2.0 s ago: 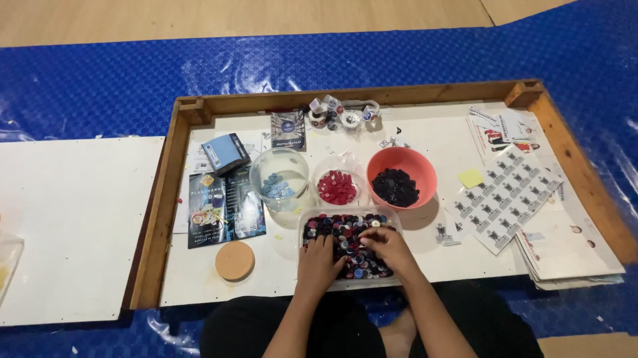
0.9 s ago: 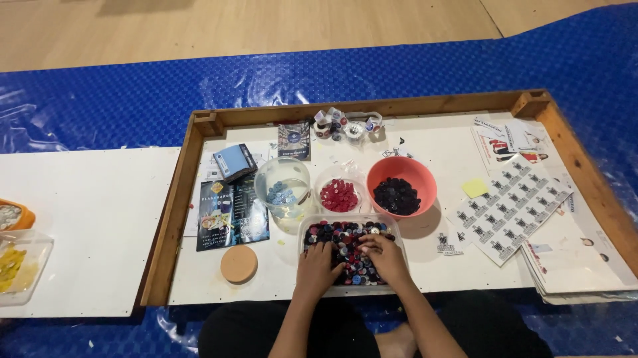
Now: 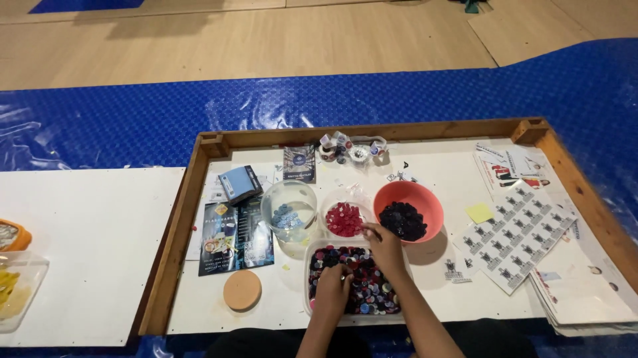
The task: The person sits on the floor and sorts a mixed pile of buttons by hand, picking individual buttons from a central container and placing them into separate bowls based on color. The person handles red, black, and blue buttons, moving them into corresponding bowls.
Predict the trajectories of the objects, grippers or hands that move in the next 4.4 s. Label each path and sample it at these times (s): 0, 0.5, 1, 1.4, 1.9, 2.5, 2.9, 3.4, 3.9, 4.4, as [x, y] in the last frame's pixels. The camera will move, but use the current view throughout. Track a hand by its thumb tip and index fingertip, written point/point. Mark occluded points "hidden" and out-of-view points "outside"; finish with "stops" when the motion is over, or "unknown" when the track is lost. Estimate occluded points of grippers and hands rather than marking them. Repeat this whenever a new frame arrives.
red button: hidden [367, 263] [364, 237] [361, 229] hidden hidden hidden hidden hidden hidden
red button: hidden hidden hidden hidden hidden [370, 277] [360, 226] hidden hidden hidden
left hand: [350, 276]/[350, 275] [351, 273]/[351, 270] [349, 276]/[350, 277] [351, 281]/[353, 284] [349, 283]/[353, 281] [366, 278]/[366, 279] [353, 282]/[349, 281] [354, 280]/[352, 285] [363, 291]/[363, 288] [367, 294]/[358, 283]
right hand: [368, 231]/[361, 225] [368, 263]/[364, 253] [364, 240]/[361, 236] [364, 237]/[359, 228] [387, 278]/[377, 270] [371, 280]/[371, 276] [361, 231]/[358, 227] [374, 272]/[368, 264] [371, 292]/[370, 286] [385, 281]/[383, 278]

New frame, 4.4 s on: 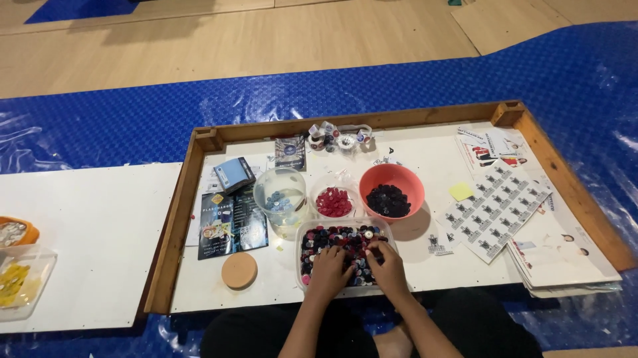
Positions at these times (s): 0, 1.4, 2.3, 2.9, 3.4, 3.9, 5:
black button: hidden hidden hidden hidden [369, 240] [395, 205] hidden
right hand: [369, 252]/[367, 250] [365, 258]/[358, 249] [350, 261]/[354, 254] [356, 252]/[355, 249] [368, 244]/[366, 242] [391, 206]/[396, 205] [388, 223]/[386, 217]

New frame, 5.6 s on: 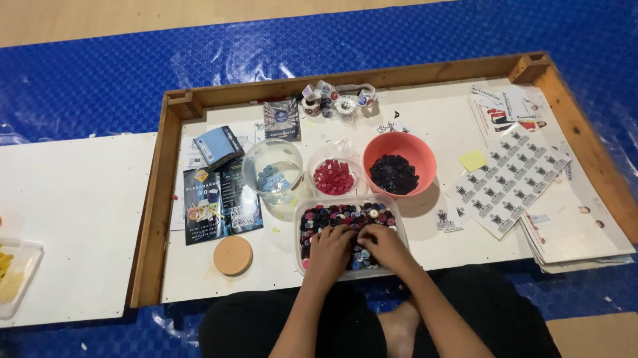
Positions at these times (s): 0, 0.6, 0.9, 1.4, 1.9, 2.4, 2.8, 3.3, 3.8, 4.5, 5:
left hand: [348, 249]/[353, 235] [347, 239]/[344, 235] [344, 238]/[345, 235] [349, 238]/[347, 235] [350, 237]/[348, 223] [350, 237]/[351, 233] [353, 240]/[351, 238] [350, 238]/[352, 233] [349, 236]/[345, 223] [343, 241]/[343, 234] [348, 255]/[342, 240]
right hand: [360, 240]/[359, 236] [364, 236]/[360, 230] [358, 242]/[357, 236] [366, 232]/[363, 226] [365, 233]/[362, 227] [366, 231]/[358, 228] [362, 230]/[360, 224] [409, 188]/[401, 175] [380, 201]/[380, 197] [349, 242]/[346, 228] [375, 221]/[374, 209]

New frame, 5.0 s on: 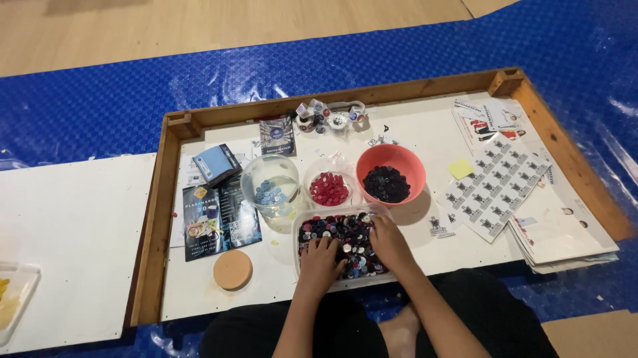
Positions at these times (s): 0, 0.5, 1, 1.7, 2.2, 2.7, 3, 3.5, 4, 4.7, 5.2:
light blue button: hidden hidden hidden hidden hidden [348, 228] [349, 228] [292, 181] hidden hidden hidden
left hand: [344, 262]/[338, 248] [336, 263]/[336, 228] [337, 259]/[330, 251] [343, 266]/[333, 240] [342, 261]/[333, 236] [342, 262]/[333, 235] [345, 265]/[333, 232] [345, 265]/[335, 233] [342, 263]/[336, 237] [340, 250]/[339, 242] [341, 244]/[336, 243]
right hand: [369, 229]/[368, 217] [346, 257]/[337, 249] [359, 242]/[356, 226] [345, 228]/[343, 225] [349, 227]/[347, 221] [347, 231]/[347, 225] [347, 231]/[347, 229] [298, 179]/[292, 174] [350, 250]/[344, 239] [348, 233]/[345, 227] [343, 241]/[343, 238]

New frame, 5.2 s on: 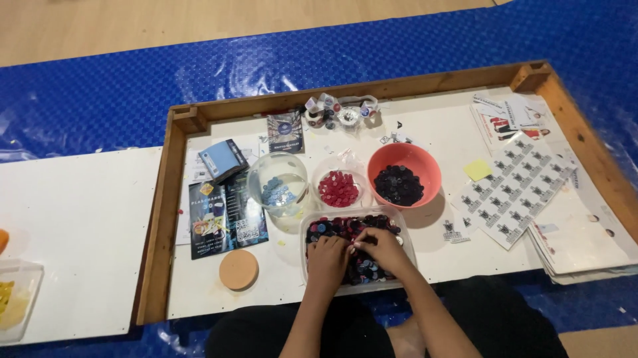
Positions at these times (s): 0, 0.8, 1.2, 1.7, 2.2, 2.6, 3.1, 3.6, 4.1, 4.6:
light blue button: hidden hidden hidden hidden hidden [351, 217] [300, 185] hidden hidden hidden
left hand: [352, 248]/[347, 247] [358, 260]/[349, 244] stops
right hand: [355, 245]/[355, 242] [323, 188]/[313, 180] [370, 242]/[370, 240] [370, 239]/[370, 235] [366, 241]/[365, 238] [351, 222]/[352, 215] [305, 185]/[298, 183] [315, 178]/[306, 170] [368, 236]/[365, 233] [369, 237]/[372, 239]

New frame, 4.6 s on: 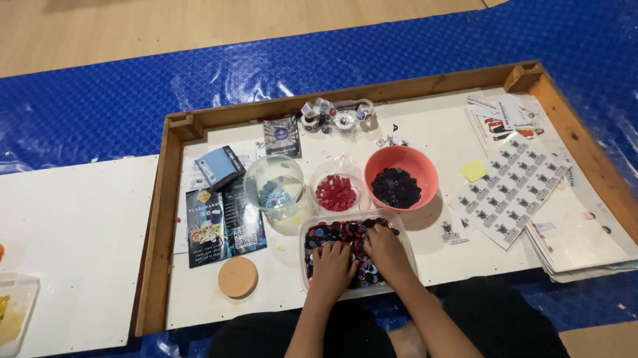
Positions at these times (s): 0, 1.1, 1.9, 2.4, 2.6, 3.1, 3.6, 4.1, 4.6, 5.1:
red button: hidden hidden hidden hidden hidden hidden hidden hidden [374, 238] [352, 192]
left hand: [356, 261]/[348, 253] [356, 259]/[347, 254] [277, 193]/[273, 183] [285, 221]/[295, 213] [311, 233]/[301, 215] [349, 260]/[343, 246] [357, 264]/[354, 245] [346, 255]/[347, 246] [357, 264]/[358, 257] [357, 269]/[358, 256]
right hand: [367, 240]/[370, 242] [368, 240]/[365, 239] [351, 268]/[349, 250] [375, 243]/[365, 238] [372, 258]/[366, 252] [378, 249]/[370, 236] [377, 253]/[367, 241] [360, 260]/[359, 252] [376, 238]/[370, 237] [356, 195]/[349, 186]

